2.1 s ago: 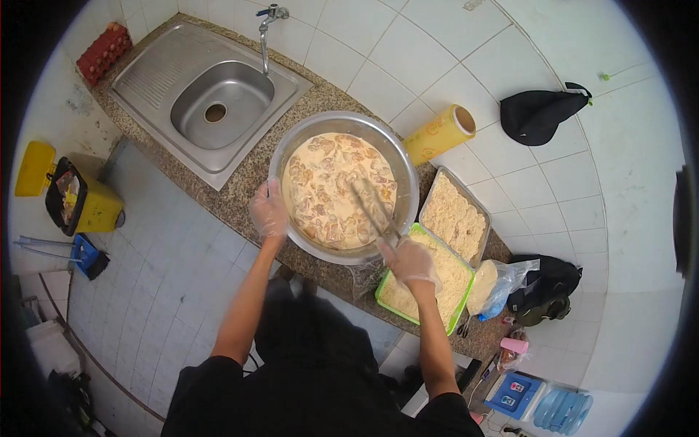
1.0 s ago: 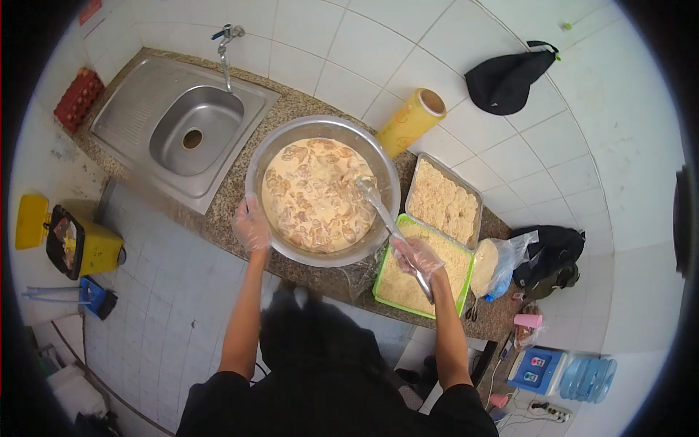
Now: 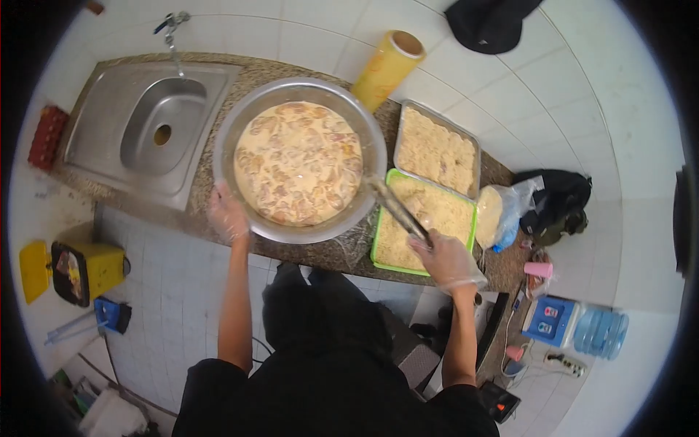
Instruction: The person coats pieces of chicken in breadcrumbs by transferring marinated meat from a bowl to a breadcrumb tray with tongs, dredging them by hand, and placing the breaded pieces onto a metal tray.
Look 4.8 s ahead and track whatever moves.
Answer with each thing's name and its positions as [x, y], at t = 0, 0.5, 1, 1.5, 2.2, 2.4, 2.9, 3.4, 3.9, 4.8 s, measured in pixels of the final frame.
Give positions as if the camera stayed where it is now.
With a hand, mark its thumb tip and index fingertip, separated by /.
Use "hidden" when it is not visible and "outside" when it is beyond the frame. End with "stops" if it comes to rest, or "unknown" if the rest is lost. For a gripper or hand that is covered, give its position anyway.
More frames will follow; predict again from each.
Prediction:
metal tongs: [414, 226] [394, 211] [402, 199] [390, 196] [375, 193] [363, 189] [375, 158] [380, 183] [327, 181] [334, 178]
left hand: [223, 183]/[225, 185] [214, 193]/[212, 194] [323, 236]/[328, 221] [498, 292]/[497, 284] [354, 259]/[359, 247] [252, 223]/[251, 224] [223, 186]/[221, 188] stops
right hand: [415, 243]/[434, 247] [386, 219]/[405, 220] [402, 212]/[425, 211] [380, 221]/[406, 220] [376, 212]/[401, 213] [358, 197]/[383, 197] [375, 170]/[402, 177] [380, 193]/[400, 195] [326, 195]/[351, 193] [338, 189]/[355, 191]

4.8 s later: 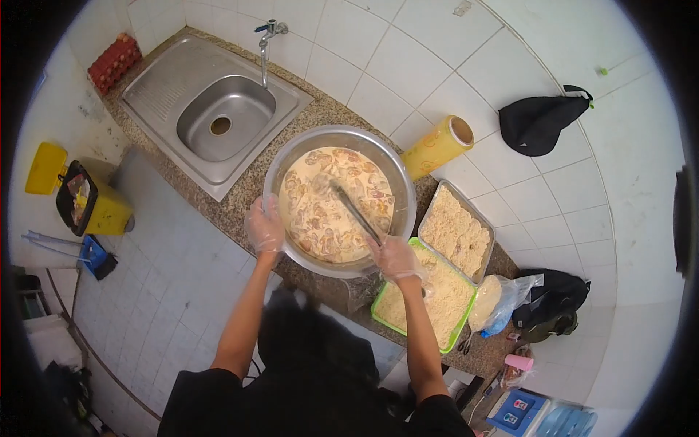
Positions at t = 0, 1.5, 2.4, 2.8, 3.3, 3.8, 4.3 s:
metal tongs: [368, 228] [400, 273] [357, 254] [385, 242] [357, 248] [366, 245] [425, 260]
chicken piece: hidden hidden hidden hidden hidden [325, 193] [396, 196]
right hand: [369, 238]/[381, 245] [398, 288]/[419, 295] [351, 262]/[373, 270] [383, 262]/[398, 265] [360, 260]/[376, 261] [366, 259]/[383, 264] [422, 277]/[426, 284]

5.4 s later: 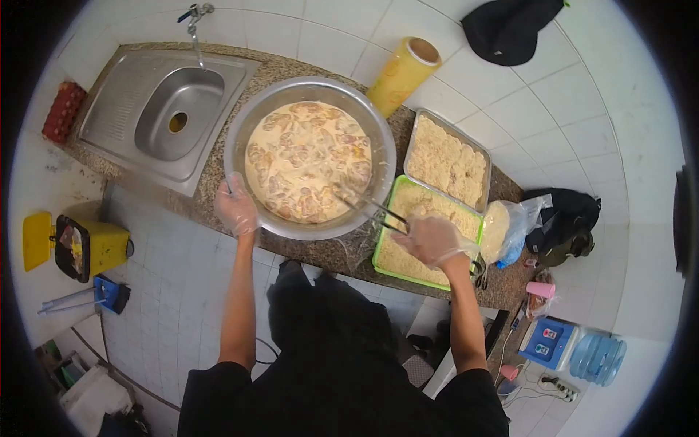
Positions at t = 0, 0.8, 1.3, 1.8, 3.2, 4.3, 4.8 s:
metal tongs: [390, 220] [400, 182] [347, 169] [332, 185] [431, 255] [343, 199] [343, 199]
chicken piece: hidden hidden hidden [292, 147] [464, 233] stops
left hand: [236, 175]/[238, 180] [236, 176]/[234, 179] [234, 175]/[232, 179] [234, 175]/[234, 179] [369, 259]/[365, 254] [450, 271]/[446, 270] [449, 280]/[439, 278]
right hand: [395, 234]/[418, 231] [396, 199]/[419, 202] [347, 180]/[370, 184] [329, 195]/[350, 199] [449, 279]/[455, 249] [468, 258]/[481, 247] [483, 250]/[485, 238]

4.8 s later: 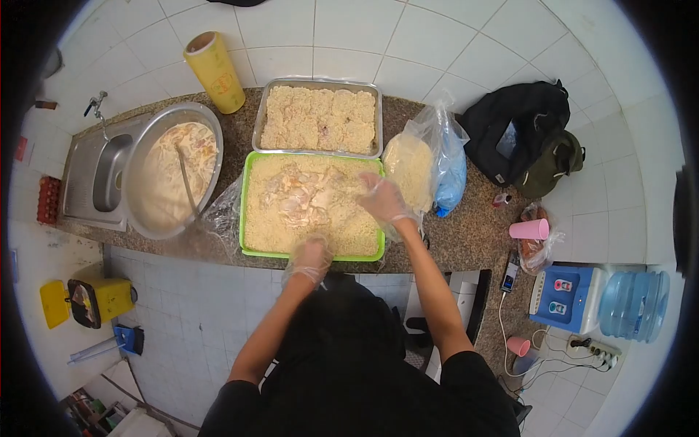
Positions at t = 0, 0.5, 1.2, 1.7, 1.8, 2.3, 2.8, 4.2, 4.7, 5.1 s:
chicken piece: [337, 181] [337, 181] [356, 203] [348, 198] [351, 196] [368, 196] [355, 199] [360, 186] [344, 204] [355, 143]
left hand: [334, 247]/[325, 247] [345, 236]/[341, 233] [344, 248]/[343, 237] [333, 249]/[331, 250] [340, 250]/[338, 251] [347, 241]/[343, 238] [346, 252]/[342, 248] [348, 234]/[346, 234] [269, 230]/[266, 226] [258, 227]/[254, 220]
right hand: [358, 197]/[363, 181] [350, 227]/[359, 222] [349, 196]/[356, 194] [343, 222]/[350, 203] [345, 231]/[357, 212] [354, 196]/[360, 192] [346, 193]/[353, 194] [347, 183]/[351, 181] [343, 202]/[345, 194] [357, 135]/[356, 124]

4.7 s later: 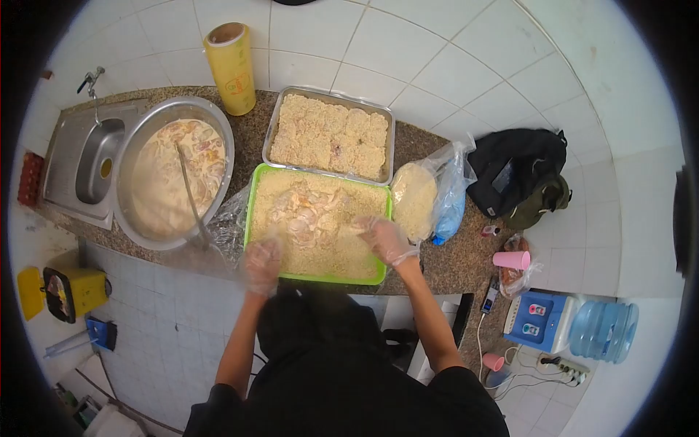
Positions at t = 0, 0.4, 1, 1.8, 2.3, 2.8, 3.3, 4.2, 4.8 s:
chicken piece: [354, 229] [373, 171] [369, 164] stops
left hand: [277, 250]/[273, 245] [267, 247]/[265, 240] [300, 253]/[301, 246] [323, 272]/[320, 269] [347, 260]/[343, 253] [344, 252]/[341, 238] [340, 271]/[334, 266] [341, 252]/[339, 244] [340, 258]/[337, 251]
right hand: [361, 232]/[362, 224] [384, 170]/[383, 157] [359, 238]/[365, 224] [347, 233]/[359, 220] [351, 245]/[361, 233] [348, 219]/[352, 223] [349, 231]/[359, 226] [352, 228]/[360, 213] [345, 224]/[354, 214]

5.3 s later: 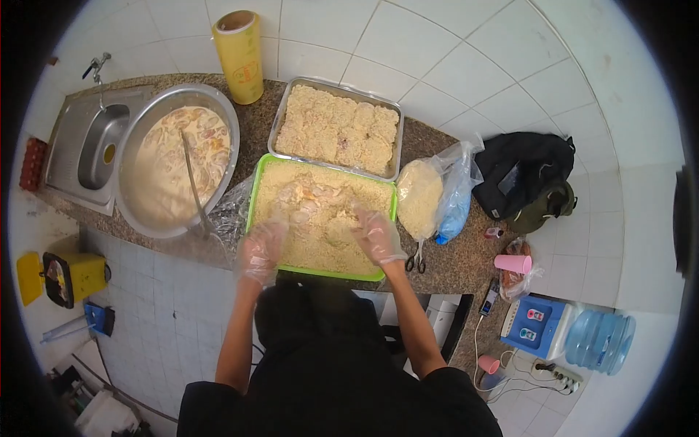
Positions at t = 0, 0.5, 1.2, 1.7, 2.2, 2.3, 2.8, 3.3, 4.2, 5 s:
chicken piece: [347, 219] [363, 151] [378, 157] stops
chicken piece: [286, 197] [290, 179] [365, 112] stops
chicken piece: hidden hidden hidden [361, 196] [353, 229] [353, 229] [358, 215] [362, 211] [355, 228] [361, 205]
left hand: [279, 232]/[273, 231] [299, 184]/[293, 180] [375, 128]/[372, 111] [296, 231]/[289, 229] [338, 258]/[333, 258] [346, 253]/[341, 251] [348, 244]/[346, 229] [342, 253]/[340, 235] [335, 252]/[336, 239] [338, 257]/[334, 248]
right hand: [352, 229]/[356, 209] [373, 148]/[375, 136] [368, 200]/[377, 189] [351, 200]/[362, 195] [347, 248]/[365, 236] [348, 244]/[361, 235] [354, 208]/[357, 210] [346, 215]/[356, 208] [351, 240]/[361, 222] [351, 206]/[359, 200]

